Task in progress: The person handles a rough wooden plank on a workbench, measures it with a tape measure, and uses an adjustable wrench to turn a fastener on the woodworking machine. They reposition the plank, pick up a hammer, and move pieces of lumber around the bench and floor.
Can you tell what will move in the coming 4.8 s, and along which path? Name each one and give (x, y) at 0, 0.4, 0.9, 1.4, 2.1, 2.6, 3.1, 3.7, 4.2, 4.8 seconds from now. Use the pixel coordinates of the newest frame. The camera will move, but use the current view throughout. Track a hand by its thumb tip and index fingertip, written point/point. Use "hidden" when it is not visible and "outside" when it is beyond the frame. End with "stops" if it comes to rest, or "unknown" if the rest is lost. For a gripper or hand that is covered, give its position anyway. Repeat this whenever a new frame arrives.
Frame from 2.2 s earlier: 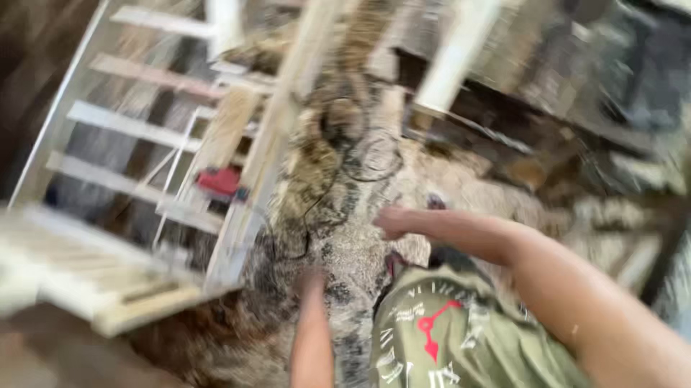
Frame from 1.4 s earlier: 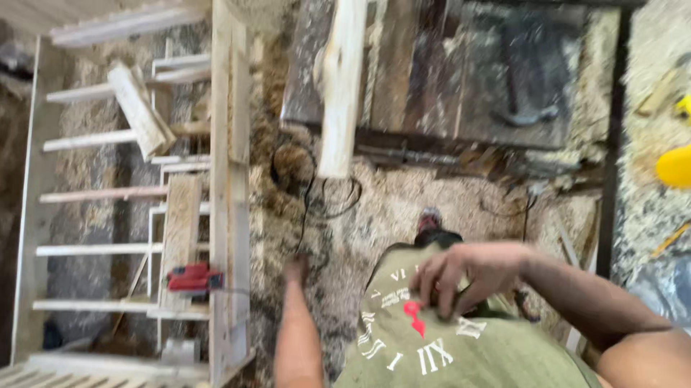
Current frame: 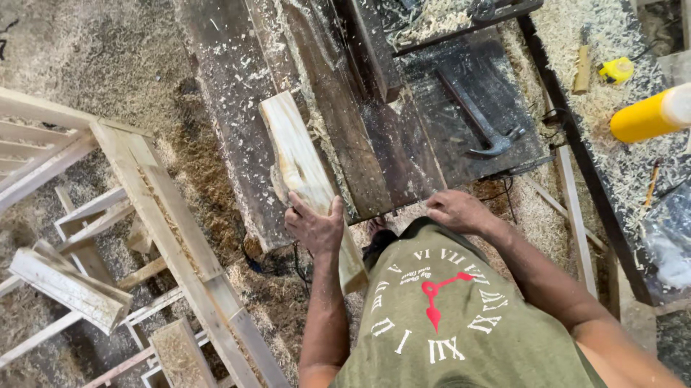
claw hammer: (477, 116) (477, 116) (477, 116) (477, 116) (477, 116) (487, 142) (567, 51) (609, 45) (484, 106) (490, 103)
left hand: (337, 200)/(289, 193) (349, 204)/(290, 191) (359, 242)/(319, 242) (342, 246)/(305, 250) (369, 191)/(355, 170) (460, 136)/(470, 124) (555, 115)/(553, 72) (403, 106)/(375, 91) (394, 139)/(373, 121) (399, 137)/(375, 121)
right hand: (432, 212)/(431, 204) (426, 220)/(426, 213) (434, 225)/(434, 219) (422, 226)/(422, 218) (499, 185)/(497, 180) (480, 202)/(477, 203) (561, 62)/(547, 63) (589, 66)/(591, 72) (482, 132)/(492, 118) (601, 88)/(610, 56)

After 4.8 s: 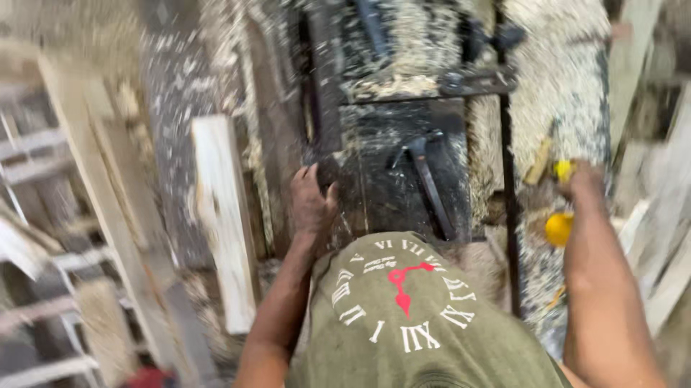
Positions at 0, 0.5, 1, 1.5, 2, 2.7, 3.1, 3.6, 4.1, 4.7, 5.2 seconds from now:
rough pale wooden plank: (225, 221) (225, 197) (252, 248) (287, 238) stops
yellow tape measure: (564, 170) (610, 147) (442, 180) (297, 224) (241, 201) (227, 113) (233, 93) (233, 90) stops
left hand: (335, 187)/(314, 165) (261, 217)/(201, 203) (265, 258)/(269, 219) (318, 249)/(313, 196) (266, 210)/(266, 191) (242, 110)/(238, 113) (248, 91)/(242, 92) stops
right hand: (548, 181)/(567, 152) (616, 145)/(621, 138) (471, 183)/(464, 154) (307, 234)/(311, 209) (344, 180)/(352, 178) (427, 211)/(446, 202) (432, 213)/(449, 214) (428, 209)/(445, 216) stops

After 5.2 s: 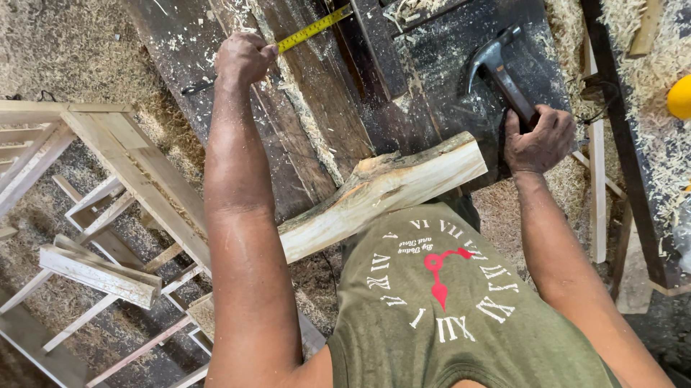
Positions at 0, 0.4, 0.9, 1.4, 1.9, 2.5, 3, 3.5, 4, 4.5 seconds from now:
claw hammer: (510, 87) (510, 87) (510, 85) (510, 86) (498, 102) (508, 103) stops
yellow tape measure: (262, 52) (262, 51) (262, 51) (263, 51) (288, 166) (287, 169) (309, 183) stops
silver adjustable wrench: hidden hidden hidden hidden hidden hidden hidden (475, 188) (551, 218) (457, 60)
left hand: (277, 48)/(270, 53) (275, 48)/(271, 52) (277, 48)/(271, 53) (277, 48)/(270, 53) (305, 160)/(288, 146) (298, 162)/(277, 153) (405, 218)/(396, 206) (410, 227)/(401, 215) (488, 211)/(491, 193) (464, 81)/(451, 92)
right hand: (511, 114)/(537, 115) (512, 115)/(536, 115) (512, 113)/(537, 113) (511, 116)/(536, 114) (491, 119)/(519, 117) (501, 214)/(501, 219) (450, 159)/(459, 143) (471, 198)/(475, 189) (502, 212)/(502, 197) outside

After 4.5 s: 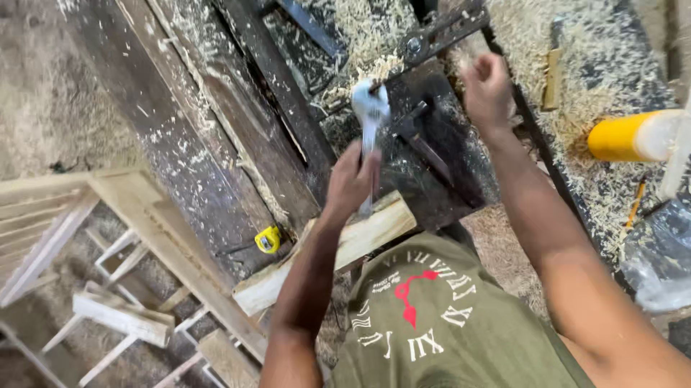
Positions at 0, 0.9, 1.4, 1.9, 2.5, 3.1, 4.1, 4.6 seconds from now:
silver adjustable wrench: (369, 135) (381, 75) (391, 77) (462, 54) (340, 20) outside outside outside
left hand: (375, 152)/(371, 159) (374, 97)/(368, 116) (383, 92)/(379, 112) (476, 49)/(479, 47) (337, 43)/(344, 51) outside outside unknown
right hand: (463, 64)/(475, 56) (425, 52)/(439, 70) (428, 48)/(443, 56) (460, 68)/(482, 56) (407, 62)/(415, 49) (407, 74)/(434, 40) (407, 72)/(434, 36) (411, 67)/(434, 32)

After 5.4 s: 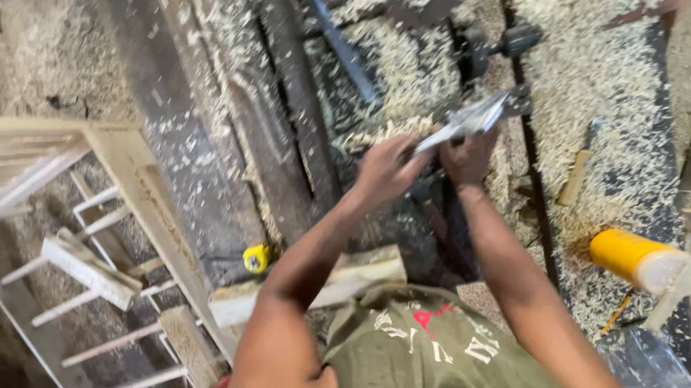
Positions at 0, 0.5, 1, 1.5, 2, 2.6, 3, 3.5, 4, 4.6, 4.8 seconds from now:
claw hammer: (437, 226) (437, 226) (437, 226) (437, 226) (437, 226) (437, 226) (437, 226) (437, 226) (431, 228) (529, 210) (573, 208)
yellow tape measure: (256, 258) (256, 258) (248, 257) (280, 239) (268, 250) (222, 183) (219, 157) (232, 151) (234, 150) stops
silver adjustable wrench: (459, 126) (377, 188) (355, 205) stops
left hand: (426, 156)/(426, 146) (382, 191)/(381, 184) (310, 241)/(293, 222) (304, 233)/(293, 202) (291, 239)/(292, 230) (237, 174)/(234, 172) (240, 154)/(236, 151) (252, 147)/(247, 145) (251, 146)/(245, 142) (256, 144)/(250, 140) (256, 142)/(253, 140)
right hand: (439, 129)/(471, 105) (460, 125)/(490, 100) (463, 235)/(477, 225) (323, 207)/(322, 201) (384, 213)/(389, 212) (452, 207)/(464, 194) (528, 122)/(530, 127) (330, 207)/(350, 171) (396, 217)/(419, 203) (515, 216)/(526, 217) (577, 169)/(576, 168)

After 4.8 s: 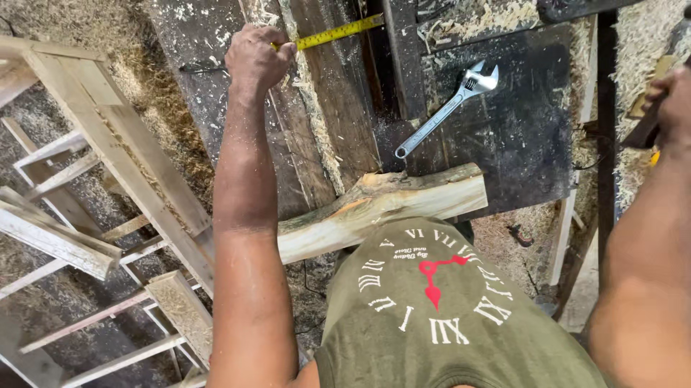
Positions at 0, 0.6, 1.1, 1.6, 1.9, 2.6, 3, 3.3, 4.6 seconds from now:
claw hammer: (659, 113) (655, 54) (653, 53) (655, 51) (655, 49) (667, 64) hidden hidden hidden
yellow tape measure: (272, 47) (267, 49) (266, 45) (265, 46) (265, 46) (229, 4) outside outside outside
left hand: (290, 47)/(284, 45) (288, 52)/(279, 51) (284, 47)/(277, 47) (285, 49)/(275, 48) (286, 49)/(276, 49) outside/(243, 0) outside outside outside
right hand: (660, 74)/(657, 73) (644, 60)/(649, 54) (638, 59)/(646, 54) (642, 58)/(650, 51) (644, 58)/(642, 56) (649, 66)/(651, 62) (649, 69)/(650, 66) (639, 53)/(639, 51) (638, 46)/(638, 47)

